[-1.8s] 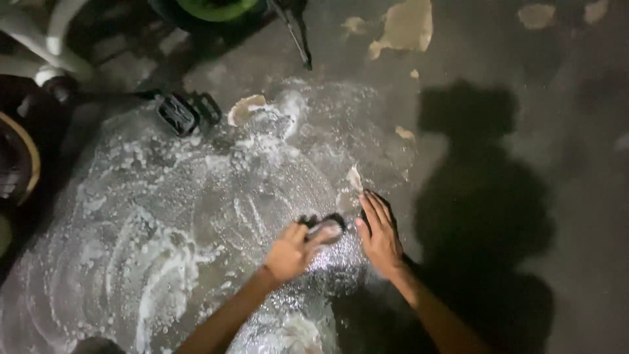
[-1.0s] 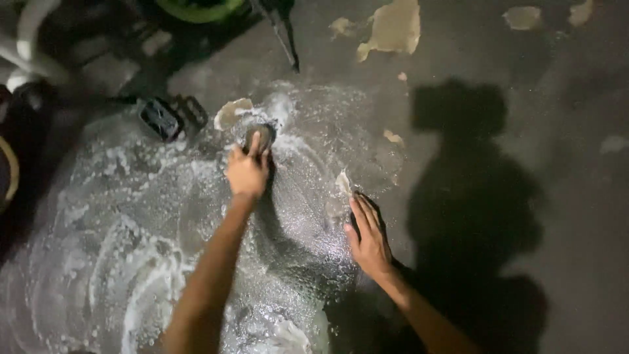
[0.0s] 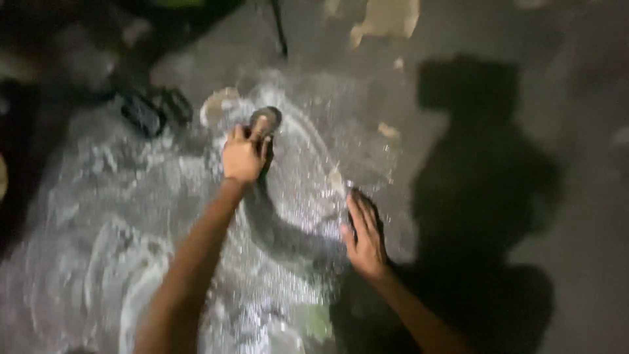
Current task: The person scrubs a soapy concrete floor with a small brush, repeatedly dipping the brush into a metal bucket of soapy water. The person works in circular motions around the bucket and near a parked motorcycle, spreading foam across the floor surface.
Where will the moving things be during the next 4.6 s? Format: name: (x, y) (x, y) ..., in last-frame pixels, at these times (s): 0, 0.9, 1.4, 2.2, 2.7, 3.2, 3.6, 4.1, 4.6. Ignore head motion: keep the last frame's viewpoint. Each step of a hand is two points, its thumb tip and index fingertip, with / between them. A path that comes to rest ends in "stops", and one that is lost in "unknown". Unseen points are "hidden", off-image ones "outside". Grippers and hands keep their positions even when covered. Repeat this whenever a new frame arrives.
small scrub brush: (262, 125) (328, 147) (284, 202) (226, 221) (244, 190) (282, 167) (271, 237) (251, 219) (304, 158)
left hand: (273, 143)/(268, 130) (315, 140)/(308, 128) (280, 214)/(282, 200) (243, 229)/(229, 212) (259, 201)/(247, 182) (281, 190)/(274, 178) (275, 249)/(267, 239) (264, 229)/(251, 213) (304, 175)/(292, 162)

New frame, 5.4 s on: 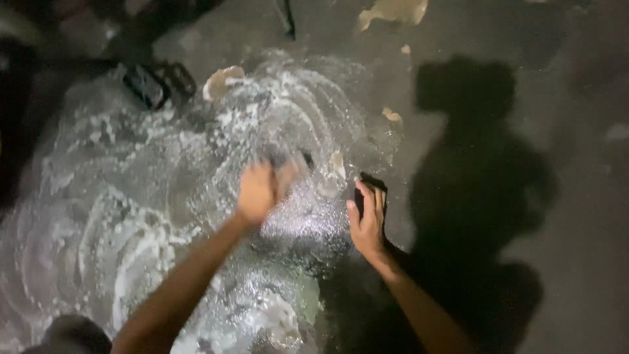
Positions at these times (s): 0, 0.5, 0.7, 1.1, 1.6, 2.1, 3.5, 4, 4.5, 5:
small scrub brush: (288, 174) (311, 212) (278, 164) (290, 230) (220, 238) (248, 162) (266, 247) (199, 352) outside (126, 339)
left hand: (280, 189)/(281, 177) (302, 224)/(302, 216) (282, 183)/(274, 178) (269, 252)/(258, 229) (248, 281)/(252, 274) (248, 286)/(246, 269) (195, 316)/(200, 324) outside outside outside
right hand: (351, 207)/(355, 187) (354, 210)/(359, 190) (333, 217)/(346, 189) (301, 250)/(298, 243) (235, 242)/(252, 242) (224, 203)/(266, 192) (269, 255)/(291, 260) outside/(231, 347) outside (143, 352)/(135, 332)

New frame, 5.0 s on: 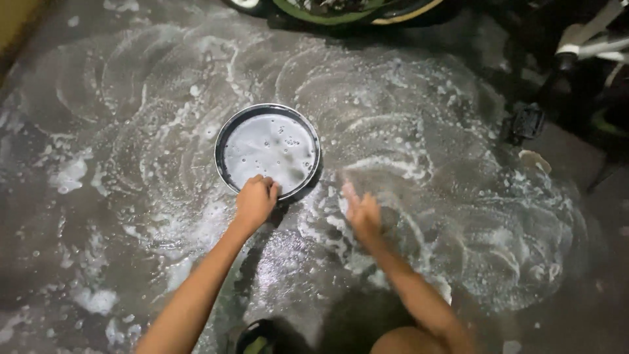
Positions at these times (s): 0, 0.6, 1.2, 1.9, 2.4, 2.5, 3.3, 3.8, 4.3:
small scrub brush: (351, 195) (324, 220) (337, 181) (349, 177) (331, 151) (367, 177) (390, 127) (356, 176) (329, 163)
metal bucket of soapy water: (267, 153) (268, 153) (262, 159) (264, 166) (263, 166) (268, 167) (263, 162) (265, 172) (264, 165)
left hand: (275, 188)/(272, 190) (309, 177)/(299, 184) (310, 183)/(307, 183) (311, 187)/(307, 187) (310, 188)/(306, 186) (312, 191)/(309, 186) (309, 191)/(307, 187) (310, 193)/(306, 191) (311, 188)/(306, 187)
right hand: (353, 213)/(358, 198) (332, 230)/(335, 227) (342, 181)/(350, 181) (361, 187)/(351, 178) (337, 156)/(339, 158) (368, 168)/(370, 173) (382, 137)/(383, 137) (365, 181)/(361, 166) (335, 178)/(338, 161)

